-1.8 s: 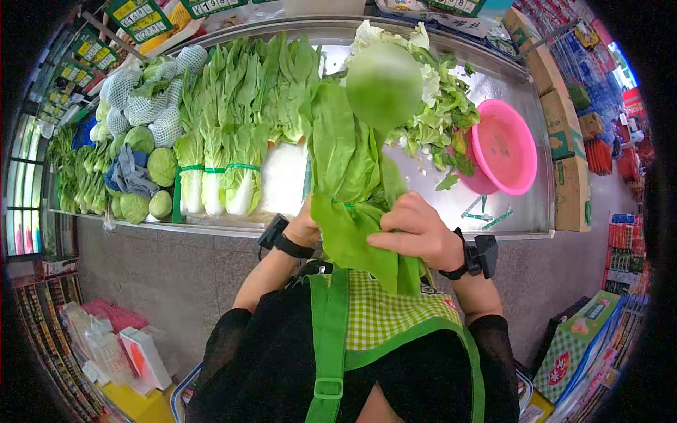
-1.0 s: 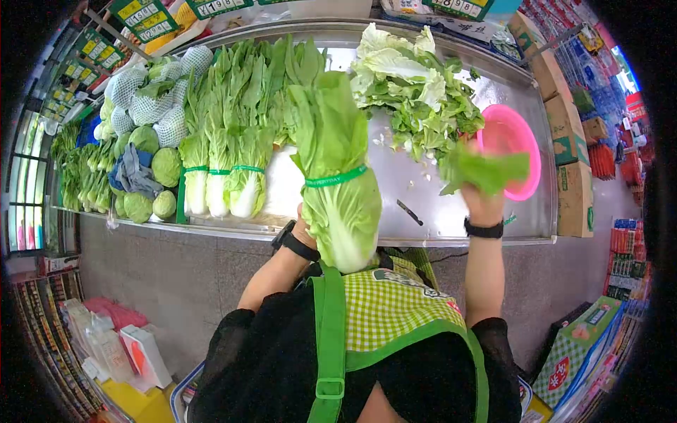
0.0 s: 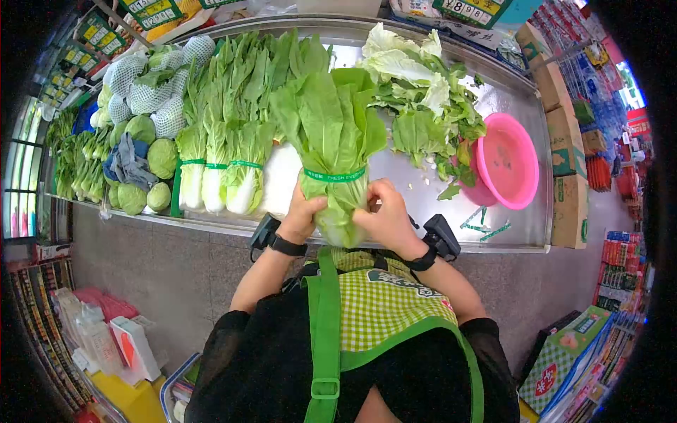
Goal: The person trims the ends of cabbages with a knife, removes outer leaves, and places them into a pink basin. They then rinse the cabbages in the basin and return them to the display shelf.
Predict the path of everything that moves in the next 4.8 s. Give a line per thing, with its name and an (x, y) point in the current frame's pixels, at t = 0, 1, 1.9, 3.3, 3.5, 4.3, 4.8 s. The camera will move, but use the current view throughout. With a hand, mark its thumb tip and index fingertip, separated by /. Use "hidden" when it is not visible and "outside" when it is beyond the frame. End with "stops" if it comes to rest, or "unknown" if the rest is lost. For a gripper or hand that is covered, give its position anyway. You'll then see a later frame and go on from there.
leafy green banded cabbage: (332, 159) (302, 154) (313, 152) (335, 173) (332, 166) (326, 151) (324, 152)
cabbage leaf with white stalk: hidden (418, 201) (450, 124) stops
torn green leaf piece: hidden hidden hidden (440, 116) (435, 164) (414, 212) (443, 124)
left hand: (329, 198)/(324, 163) (282, 179)/(320, 159) (297, 172)/(327, 153) (306, 179)/(349, 156) (319, 194)/(346, 170) (345, 209)/(315, 159) (344, 210)/(314, 163)
right hand: (359, 212)/(368, 200) (417, 203)/(425, 197) (359, 177)/(364, 140) (431, 121)/(435, 109) (413, 160)/(417, 152) (397, 215)/(400, 210) (437, 132)/(449, 118)

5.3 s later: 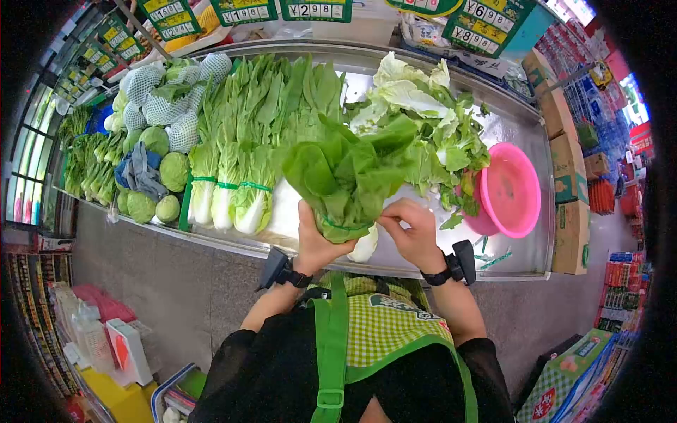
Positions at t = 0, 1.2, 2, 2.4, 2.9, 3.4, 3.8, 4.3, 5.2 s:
leafy green banded cabbage: (345, 182) (367, 234) (389, 259) (413, 241) (445, 220) (470, 209) (480, 208) (488, 210) (489, 223)
small black knife: (412, 245) (412, 245) (412, 245) (412, 245) (442, 229) (483, 204) (482, 205) (484, 211) hidden
left hand: (356, 238)/(318, 191) (339, 203)/(379, 212) (377, 286)/(393, 214) (408, 271)/(401, 203) (446, 250)/(430, 186) (473, 232)/(462, 181) (481, 232)/(475, 182) (491, 233)/(484, 185) (478, 242)/(491, 200)
right hand: (384, 217)/(387, 214) (360, 272)/(385, 230) (378, 292)/(408, 231) (435, 221)/(439, 207) (414, 251)/(414, 252) (502, 216)/(505, 199) (506, 218)/(510, 200) (511, 220)/(517, 201) (462, 239)/(460, 226)

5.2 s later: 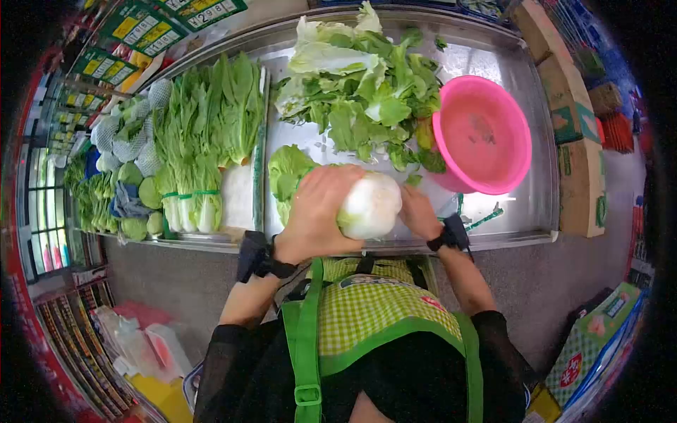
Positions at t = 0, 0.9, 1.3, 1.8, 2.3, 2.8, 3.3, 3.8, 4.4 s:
leafy green banded cabbage: (367, 205) (391, 159) (491, 132) (506, 143) (495, 146) (539, 170) (558, 184) (559, 171) (555, 145)
pale banded napa cabbage: (287, 182) (287, 182) (293, 191) (293, 190) (288, 188) (478, 128) (488, 135) (499, 151) (514, 154)
left hand: (358, 230)/(360, 173) (326, 227)/(313, 186) (300, 210)/(283, 209) (309, 219)/(293, 211) (300, 214)/(296, 209) (476, 174)/(457, 147) (489, 157)/(476, 144) (489, 146)/(505, 147) (509, 160)/(522, 166)
right hand: (408, 207)/(403, 192) (434, 223)/(444, 203) (483, 183)/(495, 160) (512, 181)/(531, 166) (510, 179)/(518, 167) (560, 207)/(562, 199) (576, 225)/(576, 217) (577, 209)/(578, 199) (573, 190)/(577, 178)

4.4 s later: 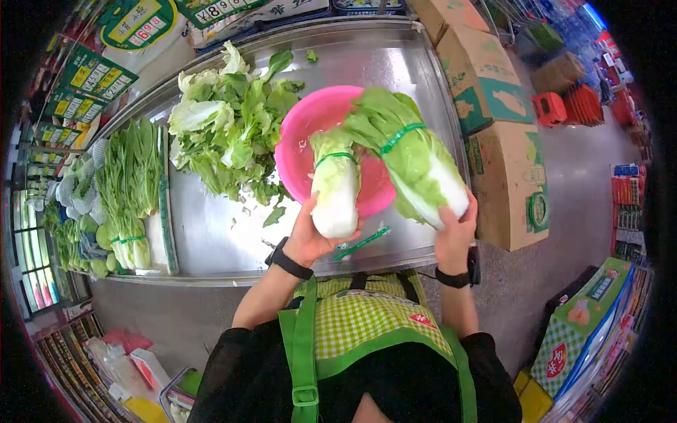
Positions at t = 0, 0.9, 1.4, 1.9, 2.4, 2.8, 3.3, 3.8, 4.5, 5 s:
leafy green banded cabbage: (408, 151) (376, 143) (358, 136) (367, 156) (352, 197) (322, 200) (283, 119) (321, 187) (328, 167) (343, 228)
pale banded napa cabbage: (335, 180) (303, 135) (313, 136) (318, 169) (271, 216) (236, 225) (137, 221) (226, 227) (220, 236) (260, 263)
left hand: (317, 192)/(349, 191) (335, 189)/(329, 157) (342, 173)/(326, 155) (331, 178)/(339, 173) (280, 186)/(304, 179) (263, 204)/(289, 197) (185, 220)/(223, 187) (262, 217)/(290, 202) (266, 235)/(286, 209) (289, 239)/(315, 227)
right hand: (441, 208)/(460, 186) (368, 200)/(383, 141) (363, 172)/(377, 132) (375, 177)/(371, 159) (366, 185)/(353, 183) (343, 196)/(328, 196) (328, 220)/(319, 178) (347, 208)/(334, 199) (370, 212)/(352, 201) (362, 222)/(345, 223)

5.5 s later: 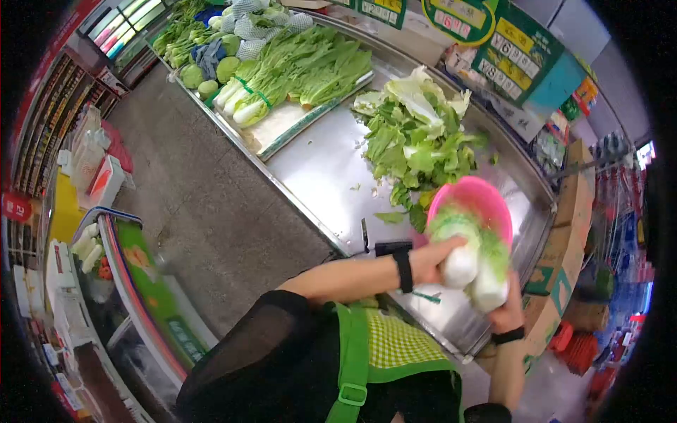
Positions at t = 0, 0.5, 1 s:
leafy green banded cabbage: (491, 270) (527, 238) (538, 194)
pale banded napa cabbage: (456, 245) (489, 213) (482, 155)
left hand: (469, 243)/(475, 242) (488, 243)/(491, 233) (478, 201)/(471, 184)
right hand: (509, 268)/(493, 262) (525, 277)/(513, 266) (539, 248)/(525, 228)

